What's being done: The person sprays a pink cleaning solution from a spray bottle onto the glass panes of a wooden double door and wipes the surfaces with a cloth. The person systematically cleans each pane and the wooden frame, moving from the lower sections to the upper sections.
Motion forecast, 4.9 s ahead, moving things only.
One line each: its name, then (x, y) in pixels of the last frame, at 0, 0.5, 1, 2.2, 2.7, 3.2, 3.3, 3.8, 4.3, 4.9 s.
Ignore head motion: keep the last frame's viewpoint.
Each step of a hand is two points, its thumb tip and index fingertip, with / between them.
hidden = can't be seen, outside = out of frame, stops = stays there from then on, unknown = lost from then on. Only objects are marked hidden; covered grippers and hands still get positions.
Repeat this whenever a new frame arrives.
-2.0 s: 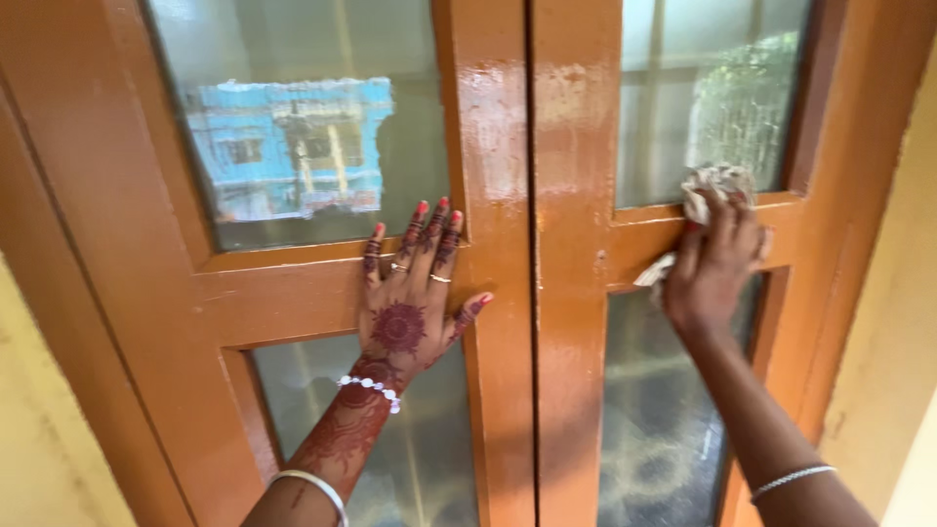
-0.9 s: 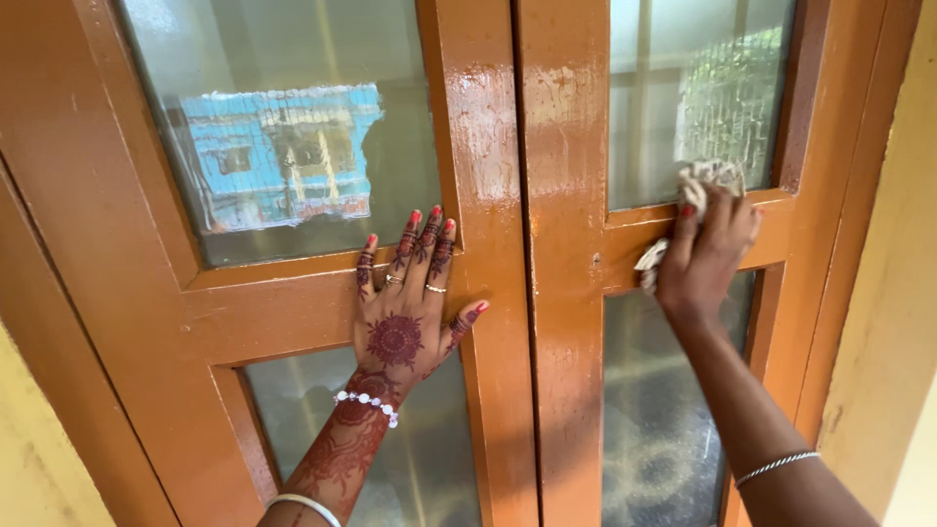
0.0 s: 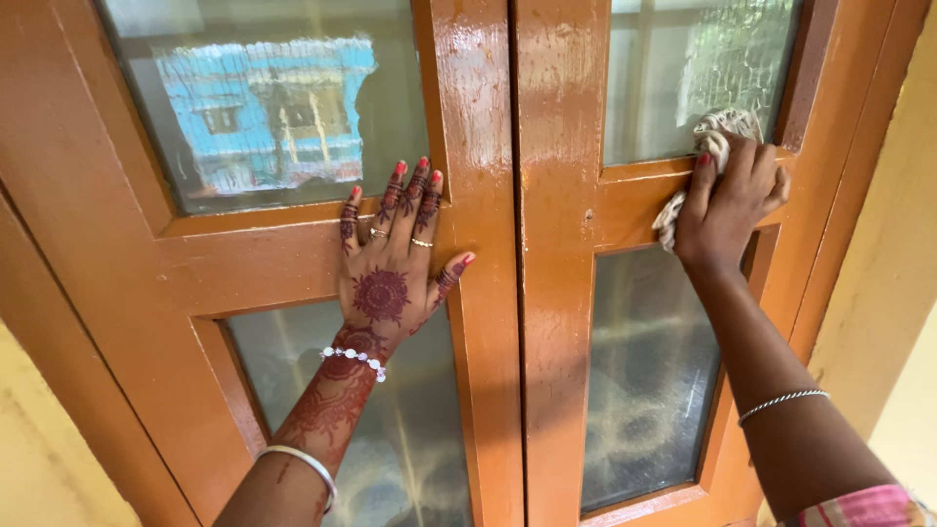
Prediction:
off-white cleaning cloth: (723, 141) (617, 158) (461, 178) (464, 203) (461, 198) (365, 175) (324, 172) (342, 188) (306, 191) (231, 211)
left hand: (468, 251)/(432, 170) (465, 247)/(432, 169) (426, 231)/(399, 158) (434, 212)/(447, 182) (526, 262)/(526, 202) (381, 222)/(371, 180) (362, 219)/(332, 170) (394, 218)/(377, 161) (343, 224)/(327, 175) (271, 260)/(257, 200)
right hand: (709, 158)/(716, 136) (587, 192)/(604, 151) (454, 238)/(448, 180) (516, 144)/(511, 67) (518, 147)/(510, 77) (512, 148)/(511, 77) (508, 150)/(510, 77) (491, 157)/(511, 75) stops

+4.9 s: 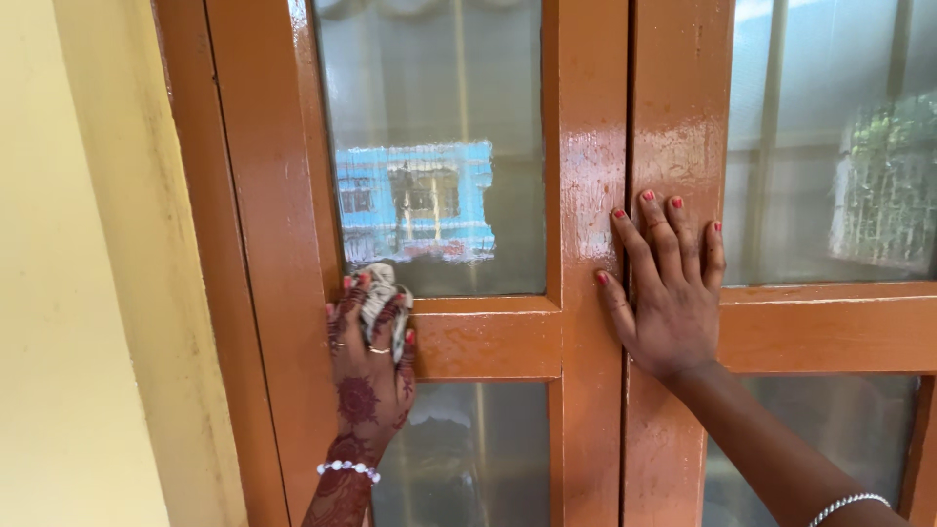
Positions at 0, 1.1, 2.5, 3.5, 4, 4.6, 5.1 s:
off-white cleaning cloth: (381, 300) (356, 289) (352, 281) (398, 240) (483, 197) (393, 132) (503, 180)
left hand: (402, 342)/(400, 293) (374, 350)/(370, 292) (375, 332)/(365, 288) (438, 297)/(439, 211) (506, 254)/(520, 172) (430, 172)/(415, 97) (510, 239)/(535, 165)
right hand: (605, 272)/(623, 209) (605, 273)/(621, 213) (605, 272)/(621, 213) (598, 250)/(611, 195) (557, 117)/(545, 52) (550, 122)/(543, 62) (556, 121)/(549, 64)

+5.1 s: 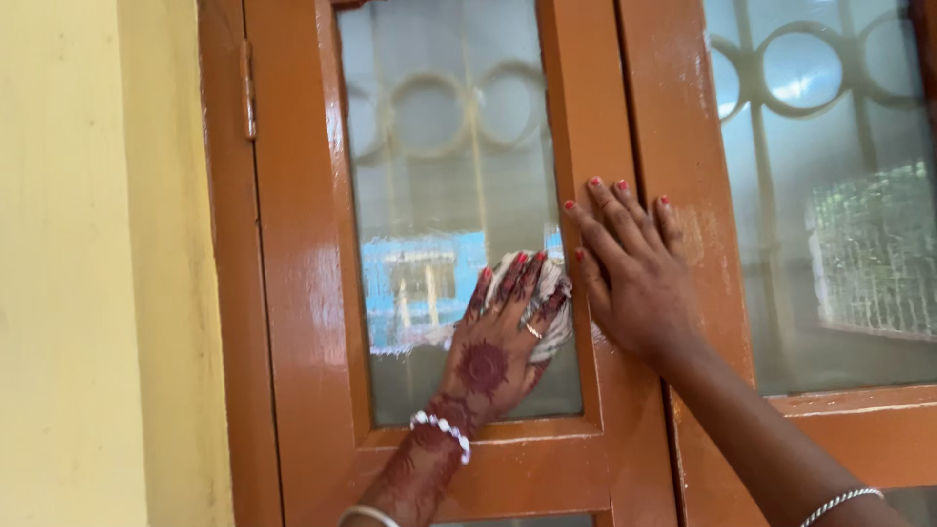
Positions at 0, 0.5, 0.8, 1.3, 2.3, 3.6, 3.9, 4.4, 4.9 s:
off-white cleaning cloth: (533, 300) (429, 236) (482, 278) (515, 251) (523, 278) (440, 305) (455, 310) (421, 275) (327, 190)
left hand: (544, 357)/(564, 286) (449, 280)/(444, 214) (513, 328)/(505, 248) (526, 301)/(538, 230) (555, 326)/(544, 249) (465, 358)/(458, 291) (466, 362)/(479, 288) (404, 307)/(440, 269) (336, 233)/(338, 166)
right hand: (586, 251)/(575, 203) (584, 254)/(573, 205) (582, 254)/(572, 205) (584, 256)/(571, 207) (577, 263)/(572, 207) (569, 277)/(568, 216) (568, 280)/(566, 220) (567, 276)/(563, 217) (459, 248)/(443, 198)

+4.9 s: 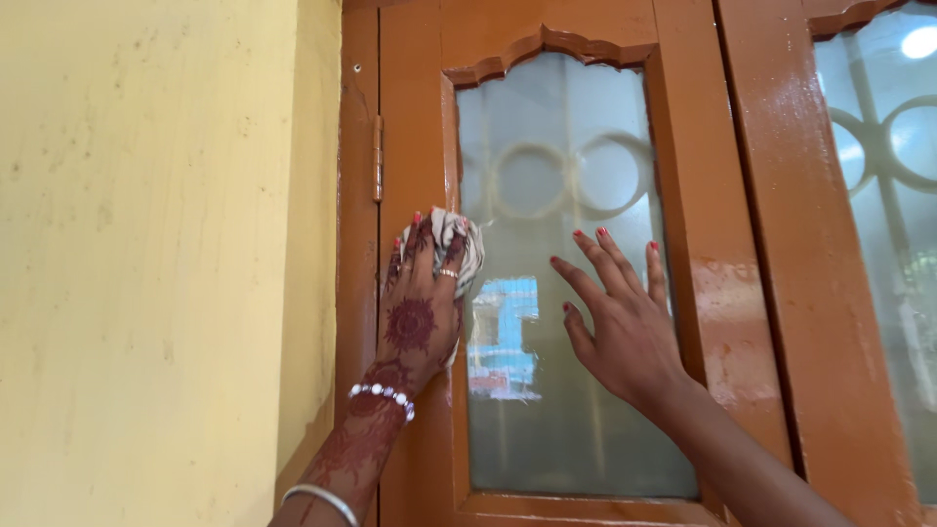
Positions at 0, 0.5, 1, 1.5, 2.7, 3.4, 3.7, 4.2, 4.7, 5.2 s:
off-white cleaning cloth: (447, 249) (433, 270) (434, 286) (430, 210) (456, 310) (457, 359) (451, 274) (458, 396) (514, 376) (581, 326)
left hand: (449, 288)/(460, 227) (446, 317)/(441, 248) (452, 326)/(442, 262) (457, 244)/(440, 184) (473, 351)/(469, 289) (472, 410)/(466, 342) (464, 311)/(468, 247) (470, 455)/(484, 374) (534, 414)/(533, 345) (615, 359)/(604, 295)
right hand: (572, 310)/(557, 260) (549, 292)/(540, 238) (549, 291)/(541, 238) (549, 289)/(542, 237) (720, 328)/(716, 264) (724, 328)/(718, 272) stops

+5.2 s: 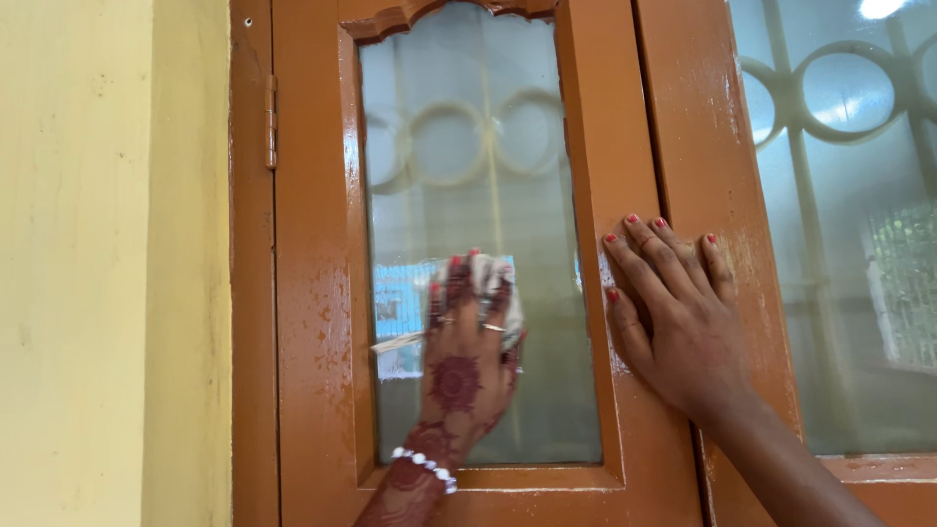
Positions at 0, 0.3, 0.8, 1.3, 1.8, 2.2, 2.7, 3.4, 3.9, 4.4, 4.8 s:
off-white cleaning cloth: (483, 296) (554, 298) (537, 219) (446, 201) (418, 262) (424, 333) (452, 375) (561, 470) (420, 470) (541, 366) (627, 328)
left hand: (520, 330)/(504, 263) (568, 353)/(583, 268) (552, 262)/(562, 188) (473, 235)/(462, 175) (447, 300)/(427, 240) (452, 370)/(433, 311) (492, 410)/(469, 348) outside/(581, 468) (420, 514)/(421, 460) (540, 407)/(505, 327) (652, 396)/(595, 284)
right hand: (618, 294)/(613, 235) (620, 293)/(615, 235) (621, 292)/(613, 236) (626, 291)/(616, 238) (627, 292)/(617, 238) (629, 295)/(619, 242) (628, 295)/(621, 243) (631, 296)/(621, 243) (632, 297)/(621, 248) (613, 358)/(601, 317) (637, 363)/(620, 312)

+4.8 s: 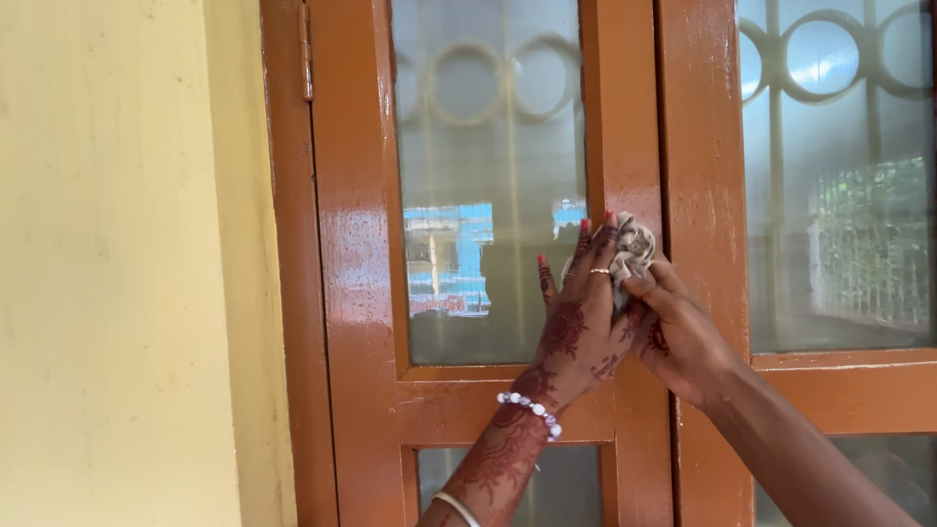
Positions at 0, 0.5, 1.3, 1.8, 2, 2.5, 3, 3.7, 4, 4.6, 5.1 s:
off-white cleaning cloth: (627, 252) (548, 242) (519, 207) (480, 247) (486, 230) (458, 333) (555, 338) (454, 380) (491, 380) (553, 376) (477, 423)
left hand: (644, 302)/(606, 214) (478, 273)/(464, 211) (414, 293)/(401, 239) (408, 297)/(399, 242) (408, 297)/(398, 244) (405, 297)/(398, 245) (404, 300)/(399, 249) (409, 340)/(414, 290) stops
right hand: (631, 279)/(619, 241) (575, 258)/(532, 229) (520, 237)/(481, 209) (508, 265)/(450, 262) (499, 258)/(445, 238) (486, 377)/(435, 362) (568, 372)/(533, 359) (459, 430)/(422, 380) (495, 414)/(463, 373) (561, 417)/(535, 363) (496, 469)/(452, 432)

